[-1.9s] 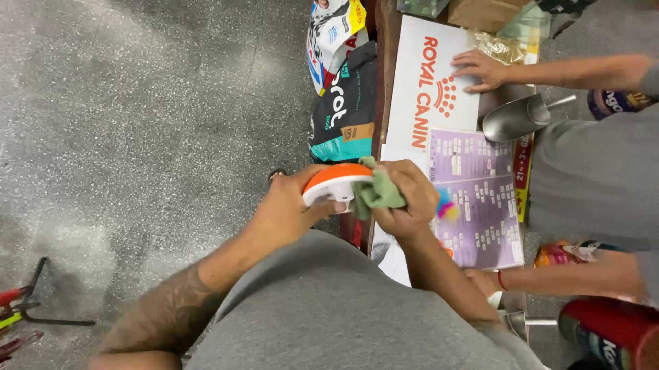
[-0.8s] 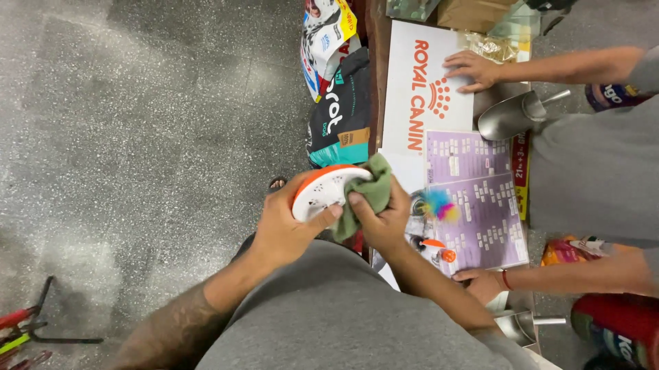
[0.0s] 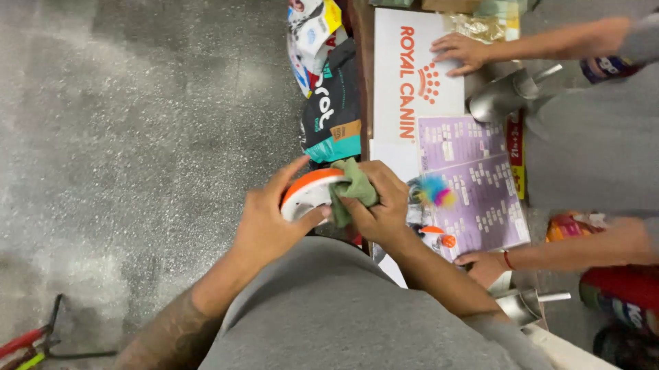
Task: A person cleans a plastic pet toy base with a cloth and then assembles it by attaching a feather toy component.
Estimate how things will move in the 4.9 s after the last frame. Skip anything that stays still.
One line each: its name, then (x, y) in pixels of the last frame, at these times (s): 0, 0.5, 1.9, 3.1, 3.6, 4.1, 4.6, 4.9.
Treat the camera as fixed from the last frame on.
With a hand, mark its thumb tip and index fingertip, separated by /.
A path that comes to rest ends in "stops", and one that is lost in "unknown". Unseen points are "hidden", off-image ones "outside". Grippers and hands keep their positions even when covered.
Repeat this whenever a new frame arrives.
orange and white toy base: (312, 194) (317, 194) (321, 183) (350, 175) (340, 175) (366, 206) (319, 202) (318, 193)
green cloth: (352, 188) (363, 194) (361, 183) (375, 186) (371, 181) (375, 171) (346, 190) (340, 207)
left hand: (331, 209)/(308, 153) (326, 210)/(315, 182) (342, 196)/(324, 156) (329, 171)/(343, 177) (320, 167)/(332, 162) (320, 174)/(352, 173) (303, 170)/(333, 178) (306, 170)/(327, 166)
right hand: (338, 186)/(346, 175) (351, 188)/(359, 169) (347, 179)/(356, 170) (372, 176)/(371, 182) (362, 174)/(367, 173) (363, 184)/(380, 169) (354, 217)/(334, 196) (343, 202)/(335, 176)

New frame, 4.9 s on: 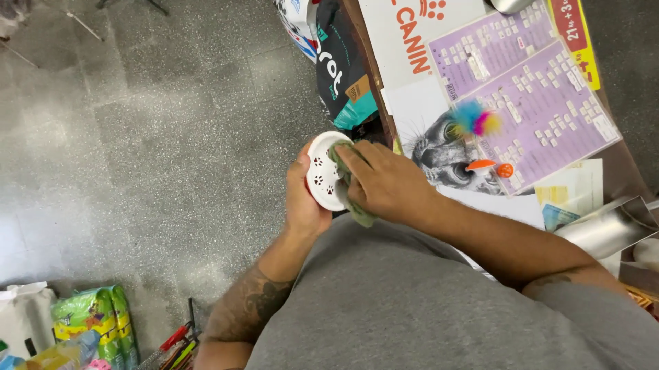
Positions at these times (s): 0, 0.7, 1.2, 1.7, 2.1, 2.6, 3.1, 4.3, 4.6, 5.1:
orange and white toy base: (328, 171) (318, 169) (319, 167) (317, 164) (309, 161) (323, 153) (319, 164) (311, 160) (317, 169) (340, 201)
green cloth: (350, 180) (474, 116) (357, 179) (336, 227) (374, 159) (336, 211) (379, 153) (324, 201) (373, 158) (351, 147)
left hand: (307, 154)/(331, 140) (273, 171)/(313, 130) (274, 175)/(303, 120) (289, 190)/(298, 129) (274, 171)/(290, 121) (296, 172)/(307, 122) (284, 160)/(305, 119) (279, 160)/(304, 113) (293, 160)/(304, 123) (360, 249)/(310, 139)
right hand: (352, 173)/(335, 150) (505, 104)/(497, 120) (350, 200)/(344, 169) (328, 219)/(308, 205) (376, 155)/(364, 134) (329, 213)/(317, 179) (384, 136)/(379, 108) (331, 208)/(310, 194) (376, 152)/(371, 109) (349, 183)/(339, 155)

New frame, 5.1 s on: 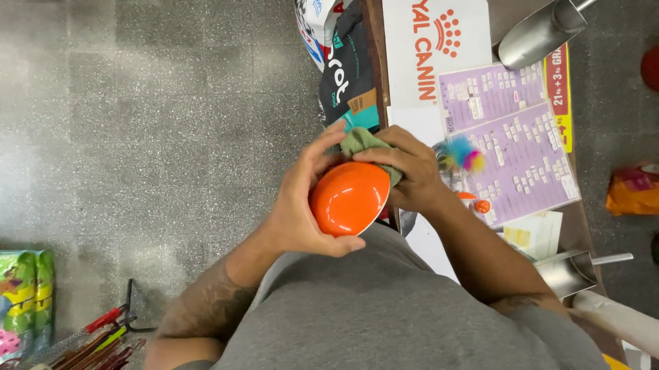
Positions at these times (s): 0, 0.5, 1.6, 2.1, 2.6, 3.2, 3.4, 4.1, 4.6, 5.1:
orange and white toy base: (350, 198) (329, 158) (298, 151) (320, 132) (307, 178) (313, 129) (299, 157) (317, 167) (325, 174) (340, 176)
green cloth: (369, 150) (382, 172) (305, 186) (291, 177) (325, 152) (295, 179) (336, 145) (437, 172) stops
feather topper with spring and orange cap: (463, 159) (463, 159) (463, 159) (463, 159) (463, 159) (463, 159) (463, 159) (463, 159) (467, 160) (494, 161)
left hand: (366, 247)/(340, 132) (291, 160)/(322, 130) (258, 151)/(302, 103) (301, 167)/(329, 151) (290, 160)/(319, 166) (275, 131)/(321, 127) (259, 139)/(302, 123) (288, 148)/(324, 131) (304, 153)/(336, 140) (328, 166)/(355, 151)
right hand: (357, 184)/(356, 155) (361, 175)/(368, 164) (306, 196)/(315, 149) (292, 198)/(277, 176) (315, 156)/(305, 120) (290, 171)/(295, 145) (329, 150)/(321, 119) (423, 178)/(428, 166) (476, 172)/(482, 166) (475, 186)/(476, 184)

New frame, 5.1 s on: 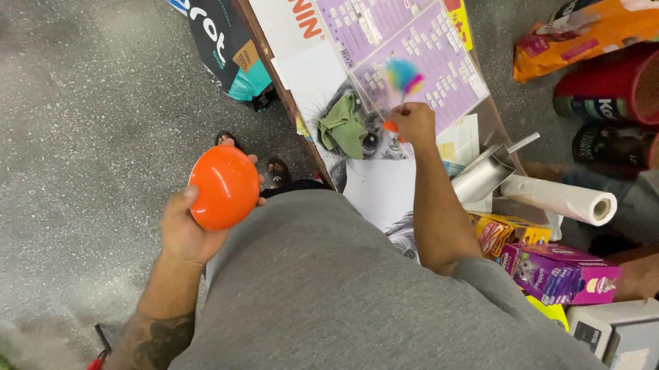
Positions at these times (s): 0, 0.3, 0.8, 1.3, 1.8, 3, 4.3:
orange and white toy base: (223, 187) (248, 197) (260, 191) (257, 203) (245, 217) (242, 221) (252, 221)
feather topper with spring and orange cap: (402, 85) (447, 77) (311, 84) (296, 89) (296, 109) (281, 137) (233, 127)
left hand: (197, 189)/(234, 144) (234, 208)/(254, 151) (286, 226)/(258, 159) (278, 243)/(242, 171) (264, 266)/(217, 168) (239, 261)/(212, 170) (221, 239)/(233, 187)
right hand: (391, 115)/(393, 113) (423, 79)/(407, 78) (328, 123)/(291, 117) (302, 123)/(274, 127) (297, 145)/(272, 150) (245, 224)/(223, 186) (239, 218)/(205, 202)

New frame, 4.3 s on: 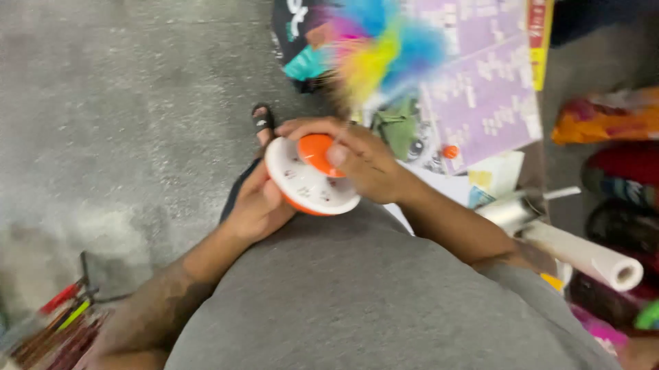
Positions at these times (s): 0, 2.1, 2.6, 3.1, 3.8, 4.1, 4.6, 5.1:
orange and white toy base: (309, 178) (284, 155) (284, 165) (275, 181) (277, 161) (271, 176) (280, 185) (278, 189)
feather topper with spring and orange cap: (369, 64) hidden hidden hidden (395, 154) (482, 118) (466, 137) (381, 114)
small orange ball: (450, 152) hidden hidden hidden (313, 156) (319, 168) (323, 139) (341, 172)
left hand: (278, 185)/(299, 141) (263, 154)/(271, 102) (266, 163)/(276, 110) (251, 197)/(271, 120) (259, 199)/(269, 100) (234, 223)/(270, 100) (246, 241)/(271, 103) (273, 239)/(259, 106)

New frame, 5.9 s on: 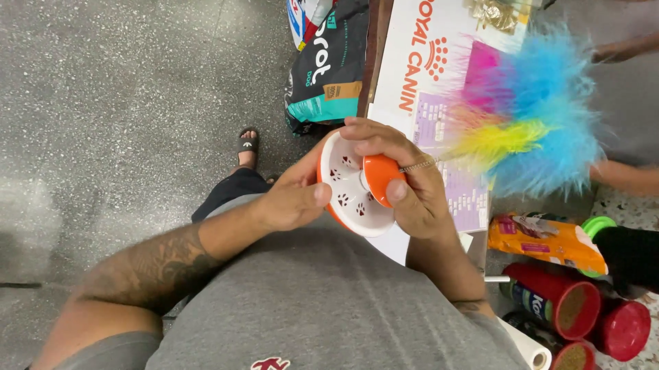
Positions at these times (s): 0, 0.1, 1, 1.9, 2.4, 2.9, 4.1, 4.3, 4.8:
orange and white toy base: (353, 185) (353, 184) (350, 191) (342, 185) (337, 186) (357, 192) (369, 178) (369, 182) (363, 183)
feather topper with spring and orange cap: (501, 132) (503, 133) (480, 110) (452, 132) (449, 135) (468, 121) (509, 140) (510, 139) (483, 136)
small orange ball: hidden hidden hidden hidden hidden hidden (381, 156) (377, 158) (367, 162)
left hand: (329, 190)/(354, 124) (327, 187)/(354, 124) (322, 182)/(351, 141) (325, 135)/(348, 145) (324, 136)/(339, 143) (361, 178)/(378, 163) (381, 252)/(361, 136) (381, 253)/(361, 141) (383, 244)/(352, 142)
right hand: (396, 188)/(355, 148) (397, 186)/(356, 147) (401, 174)/(353, 145) (363, 162)/(330, 135) (360, 167)/(334, 143) (389, 211)/(360, 150) (418, 153)/(379, 147) (414, 151)/(371, 147) (398, 154)/(355, 155)

